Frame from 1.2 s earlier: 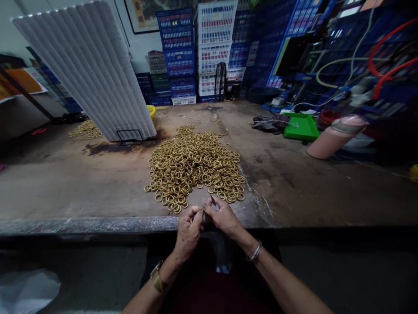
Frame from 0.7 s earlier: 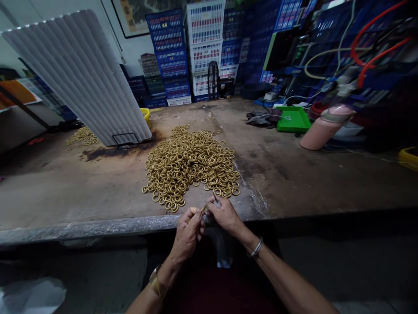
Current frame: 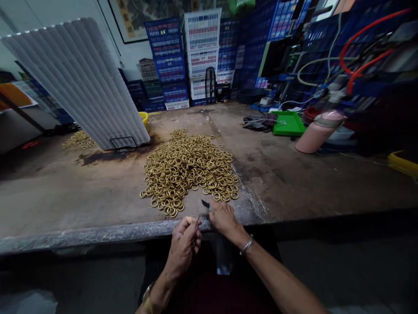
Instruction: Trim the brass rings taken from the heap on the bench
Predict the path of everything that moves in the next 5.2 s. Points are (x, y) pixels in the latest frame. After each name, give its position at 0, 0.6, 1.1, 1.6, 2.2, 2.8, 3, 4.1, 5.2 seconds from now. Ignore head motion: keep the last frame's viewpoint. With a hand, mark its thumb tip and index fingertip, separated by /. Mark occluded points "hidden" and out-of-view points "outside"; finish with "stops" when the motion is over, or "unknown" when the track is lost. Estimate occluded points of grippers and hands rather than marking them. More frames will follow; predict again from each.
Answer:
small trimming knife: (207, 205) (197, 178) (207, 200) (206, 207) (201, 218) (203, 194) (204, 193) (207, 201) (204, 214)
handful of brass rings: hidden (182, 235) (187, 234) (192, 234) (189, 233) (187, 232) (185, 229) (189, 229) (189, 231)
brass ring: hidden hidden (195, 206) (196, 215) (194, 214) hidden hidden hidden hidden
left hand: (196, 220)/(197, 225) (180, 217)/(186, 223) (189, 208)/(191, 206) (194, 213)/(196, 221) (193, 213)/(194, 221) (188, 214)/(191, 217) (187, 213)/(190, 216) (191, 210)/(191, 211) (191, 212)/(191, 217)
right hand: (212, 211)/(208, 207) (201, 178)/(200, 178) (198, 204)/(200, 206) (197, 210)/(201, 213) (203, 221)/(198, 220) (207, 198)/(205, 192) (211, 196)/(206, 194) (196, 207)/(197, 210) (199, 214)/(198, 220)

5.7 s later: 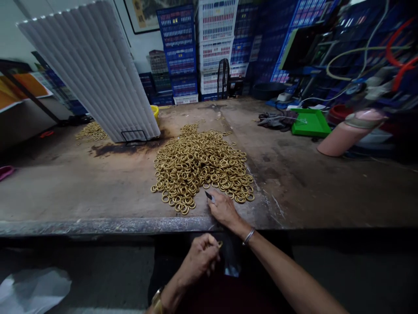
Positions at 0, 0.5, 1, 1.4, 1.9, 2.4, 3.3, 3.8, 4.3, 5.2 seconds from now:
small trimming knife: (210, 197) (199, 187) (221, 204) (223, 203) (221, 202) (218, 204) (217, 210) (210, 213) (198, 190) (212, 191)
right hand: (210, 200)/(207, 198) (200, 188)/(199, 190) (209, 207)/(210, 212) (210, 208)/(213, 214) (209, 207)/(213, 212) (208, 209)/(212, 214) (211, 211)/(211, 216) (213, 217)/(209, 217) (195, 191)/(196, 187) (210, 193)/(207, 192)

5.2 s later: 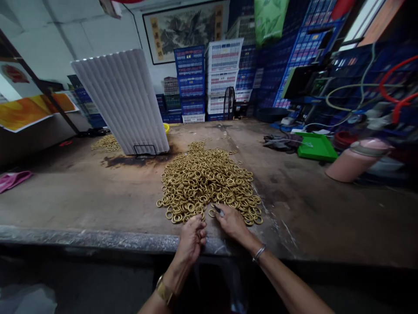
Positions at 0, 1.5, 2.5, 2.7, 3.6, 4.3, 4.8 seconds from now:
small trimming knife: (219, 210) (231, 230) (211, 216) (215, 216) (225, 232) (218, 242) (206, 210)
left hand: (201, 219)/(200, 217) (215, 233)/(217, 239) (202, 231)/(206, 238) (203, 230)/(204, 238) (212, 241)/(213, 240) (213, 238)/(212, 244) (200, 238)/(203, 243)
right hand: (216, 213)/(214, 212) (222, 229)/(223, 237) (212, 218)/(211, 211) (216, 220)/(214, 215) (215, 234)/(218, 239) (219, 247)/(215, 249) (204, 212)/(205, 211)

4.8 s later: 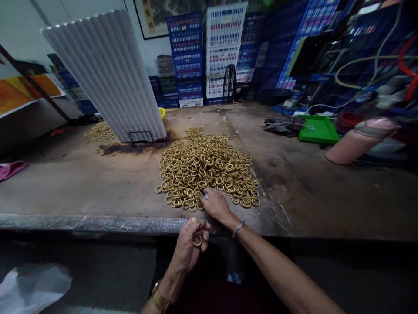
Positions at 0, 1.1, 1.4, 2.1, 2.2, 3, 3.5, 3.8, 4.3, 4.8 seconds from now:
small trimming knife: (205, 194) (223, 209) (224, 206) (226, 199) (226, 199) (224, 200) (220, 207) (219, 209) (224, 208) (220, 210)
handful of brass rings: (197, 238) hidden hidden hidden hidden hidden (211, 220) (212, 224) (211, 222) (208, 225)
brass ring: hidden (214, 206) (213, 206) (213, 208) (213, 209) (210, 210) (208, 210) (206, 212) (209, 213) (208, 214)
left hand: (199, 220)/(202, 225) (214, 205)/(214, 207) (213, 204)/(213, 211) (212, 206)/(211, 214) (211, 206)/(211, 214) (207, 209)/(209, 216) (209, 212)/(207, 211) (212, 217)/(211, 207) (208, 213)/(208, 217) (209, 218)/(211, 219)
right hand: (203, 196)/(204, 195) (218, 209)/(214, 206) (218, 205)/(215, 207) (216, 204)/(215, 208) (218, 203)/(216, 208) (214, 205)/(212, 209) (209, 211)/(209, 216) (209, 214)/(208, 216) (211, 211)/(211, 214) (209, 212)/(212, 217)

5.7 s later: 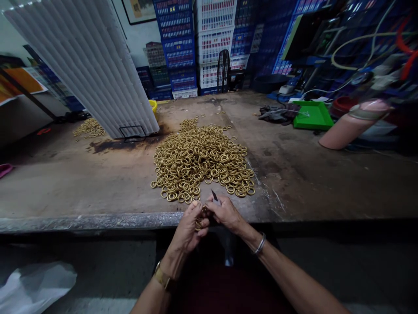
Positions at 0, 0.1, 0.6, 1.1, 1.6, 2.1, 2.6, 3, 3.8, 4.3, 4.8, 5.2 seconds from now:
small trimming knife: (216, 198) (215, 200) (212, 211) (208, 214) (208, 192) (200, 184) (199, 189) (215, 187) (215, 194) (211, 207) (209, 197) (196, 187)
handful of brass rings: (198, 224) (198, 224) (197, 222) (196, 225) (199, 232) (192, 225) (191, 219) (189, 210) (194, 218) (198, 224) (197, 230) (189, 223)
brass ring: hidden hidden hidden hidden hidden hidden hidden (209, 196) (205, 203) (202, 204) (204, 208) hidden
left hand: (203, 204)/(203, 206) (204, 206)/(202, 207) (201, 205)/(198, 207) (201, 209)/(199, 204) (204, 221)/(204, 213) (197, 208)/(195, 210) (192, 201)/(194, 207) (198, 201)/(197, 200) (206, 204)/(206, 212) (199, 203)/(199, 210) (200, 209)/(200, 215) (191, 208)/(194, 208)
right hand: (205, 202)/(207, 207) (205, 205)/(207, 208) (212, 213)/(208, 213) (213, 216)/(206, 214) (209, 195)/(206, 192) (203, 187)/(201, 187) (204, 191)/(201, 190) (212, 191)/(210, 189) (207, 198)/(208, 201) (210, 209)/(207, 213) (213, 202)/(207, 199) (196, 189)/(198, 188)

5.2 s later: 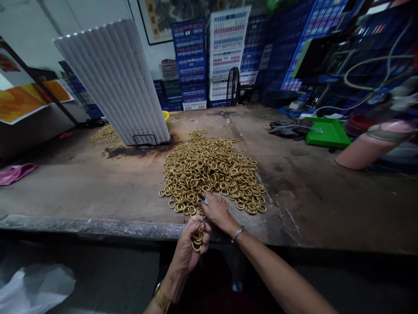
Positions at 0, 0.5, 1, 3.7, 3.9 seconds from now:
small trimming knife: (204, 200) (215, 205) (223, 217) (225, 210) (225, 214)
brass ring: hidden (207, 207) (211, 219) hidden hidden
left hand: (200, 222)/(202, 222) (198, 214)/(199, 216) (209, 217)/(210, 226) (212, 220)/(213, 222) (212, 220)/(214, 225)
right hand: (204, 202)/(206, 200) (211, 205)/(209, 205) (215, 216)/(215, 220) (215, 212)/(214, 217) (215, 215)/(215, 221)

